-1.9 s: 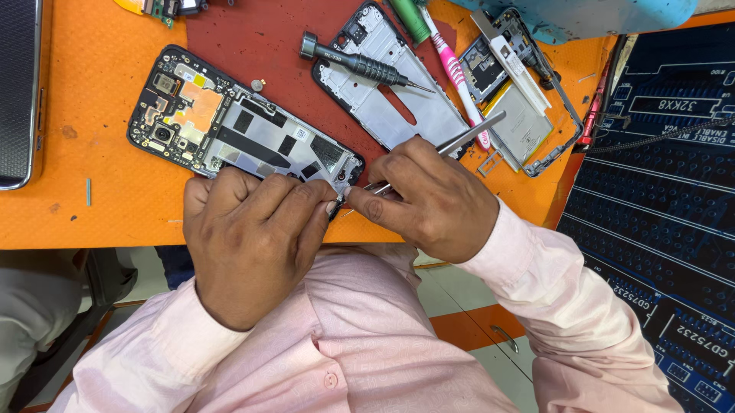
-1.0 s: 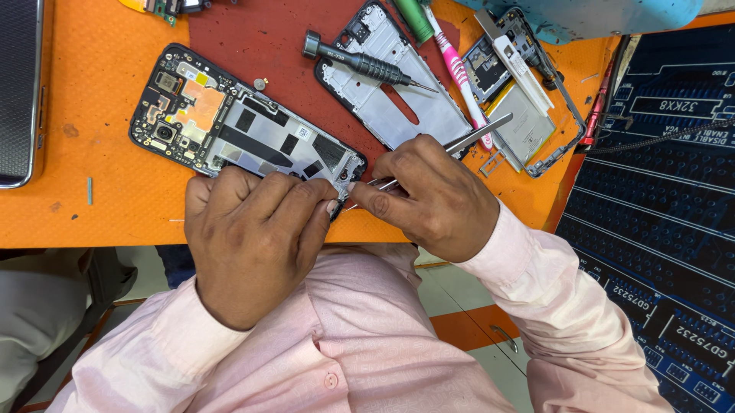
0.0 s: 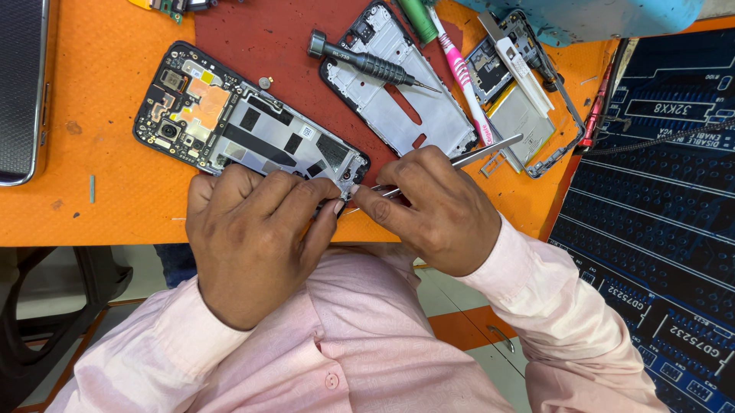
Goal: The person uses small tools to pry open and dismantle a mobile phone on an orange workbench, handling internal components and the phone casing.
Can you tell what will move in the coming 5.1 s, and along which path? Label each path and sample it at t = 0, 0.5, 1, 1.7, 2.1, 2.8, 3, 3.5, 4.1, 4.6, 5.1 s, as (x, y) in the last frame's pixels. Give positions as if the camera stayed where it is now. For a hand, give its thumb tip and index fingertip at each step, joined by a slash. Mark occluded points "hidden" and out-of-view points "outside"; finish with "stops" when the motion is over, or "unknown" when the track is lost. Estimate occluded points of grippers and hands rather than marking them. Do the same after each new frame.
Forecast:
metal tweezers: (439, 170) (438, 179) (439, 186) (439, 186) (439, 185) (433, 179) (430, 174) (428, 174) (429, 182) stops
right hand: (388, 216)/(355, 190) (378, 215)/(356, 193) (368, 210)/(357, 195) (369, 208)/(355, 194) (369, 208)/(356, 197) (366, 207)/(353, 199) (363, 215)/(349, 198) (365, 211)/(349, 196) (365, 214)/(350, 201) (366, 216)/(350, 200) (362, 206)/(354, 198)

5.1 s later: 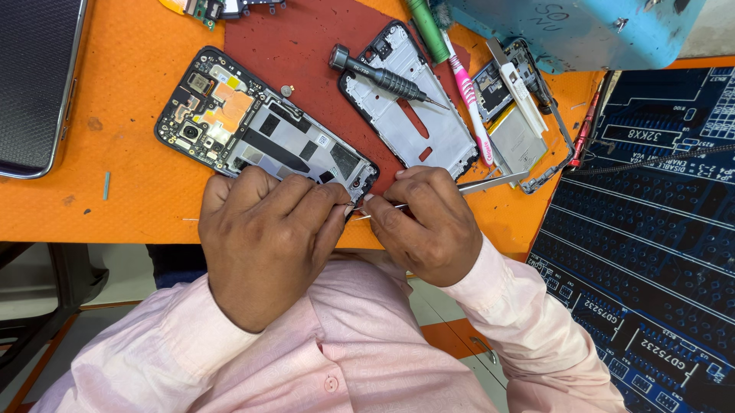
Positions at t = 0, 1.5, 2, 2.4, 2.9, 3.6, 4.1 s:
opened phone with exposed circuit board: (265, 132) (265, 132) (264, 133) (265, 132) (267, 137) (274, 168) (303, 164)
metal tweezers: (443, 194) (444, 194) (444, 189) (444, 192) (517, 203) (504, 237) (483, 232)
left hand: (345, 208)/(340, 198) (346, 208)/(339, 202) (346, 207)/(338, 201) (348, 209)/(342, 196) (313, 231)/(311, 196) (331, 223)/(327, 133) (364, 178)/(367, 137)
right hand: (373, 209)/(368, 201) (372, 214)/(368, 204) (374, 218)/(364, 203) (375, 225)/(367, 213) (531, 212)/(515, 184) (520, 242)/(461, 221) (433, 215)/(436, 201)

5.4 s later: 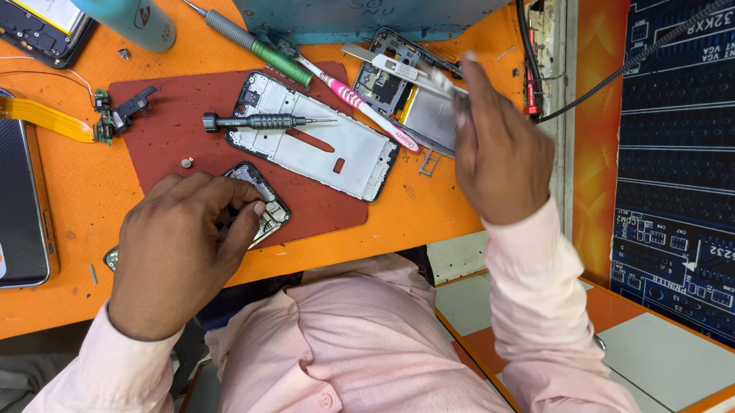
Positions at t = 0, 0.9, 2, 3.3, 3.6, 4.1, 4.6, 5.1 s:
white-handled blade cutter: (404, 70) (392, 64) (323, 231) stops
right hand: (467, 120)/(483, 60) (393, 83)/(388, 64) (320, 245)/(291, 214) (299, 248)/(286, 214) (297, 247)/(286, 214) (299, 246)/(286, 214) stops

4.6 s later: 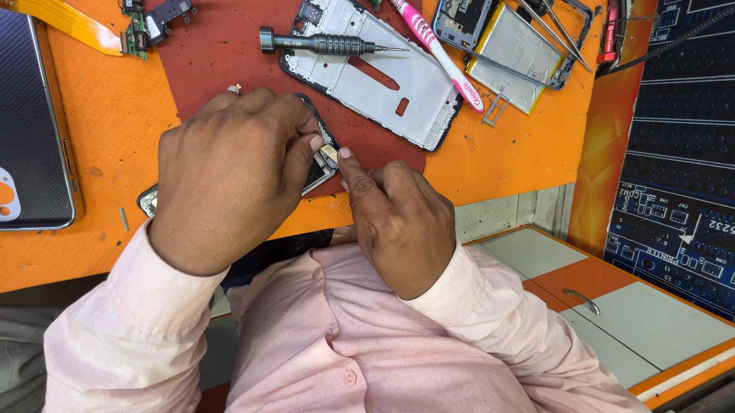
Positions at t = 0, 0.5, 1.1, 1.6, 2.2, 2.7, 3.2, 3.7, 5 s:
white-handled blade cutter: (363, 178) (364, 177) (368, 175) (379, 177) (393, 169) (397, 163) (420, 138) (356, 171) (375, 172)
left hand: (310, 139)/(300, 134) (312, 139)/(301, 134) (313, 140)/(302, 133) (313, 140)/(302, 132) (319, 146)/(308, 136) (315, 149)/(307, 138) (315, 149)/(309, 138) (307, 159)/(304, 146) (310, 151)/(302, 141)
right hand: (353, 190)/(339, 150) (352, 192)/(341, 149) (361, 190)/(340, 153) (373, 192)/(344, 151) (372, 182)/(345, 141) (372, 174)/(350, 134) (385, 140)/(375, 99) (344, 167)/(330, 129) (357, 182)/(339, 149)

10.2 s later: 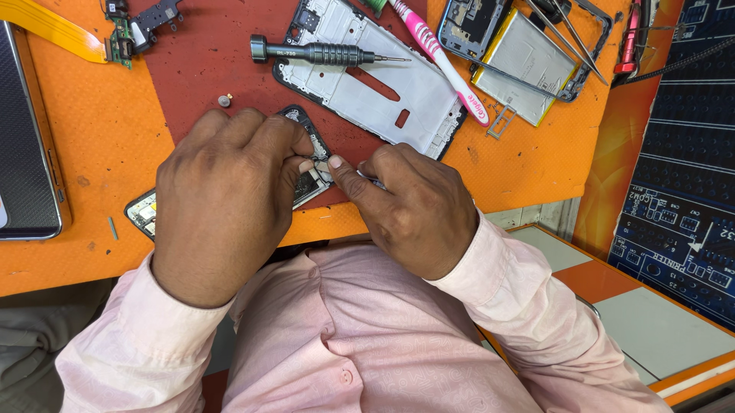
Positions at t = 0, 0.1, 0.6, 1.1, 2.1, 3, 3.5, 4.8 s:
opened phone with exposed circuit board: (231, 179) (231, 179) (234, 181) (233, 181) (236, 184) (245, 194) (226, 185) (226, 185)
black phone case with silver rim: (20, 131) (20, 131) (20, 131) (20, 131) (20, 131) (20, 131) (9, 117) outside
left hand: (299, 159)/(299, 152) (297, 158)/(299, 151) (309, 169)/(300, 154) (308, 165)/(299, 157) (295, 170)/(288, 158) (189, 187)/(167, 176) outside outside
right hand: (357, 190)/(327, 163) (357, 189)/(329, 163) (358, 188)/(332, 162) (347, 188)/(331, 163) (361, 194)/(326, 165) (337, 194)/(324, 179) (337, 181)/(323, 163) (352, 162)/(345, 145)

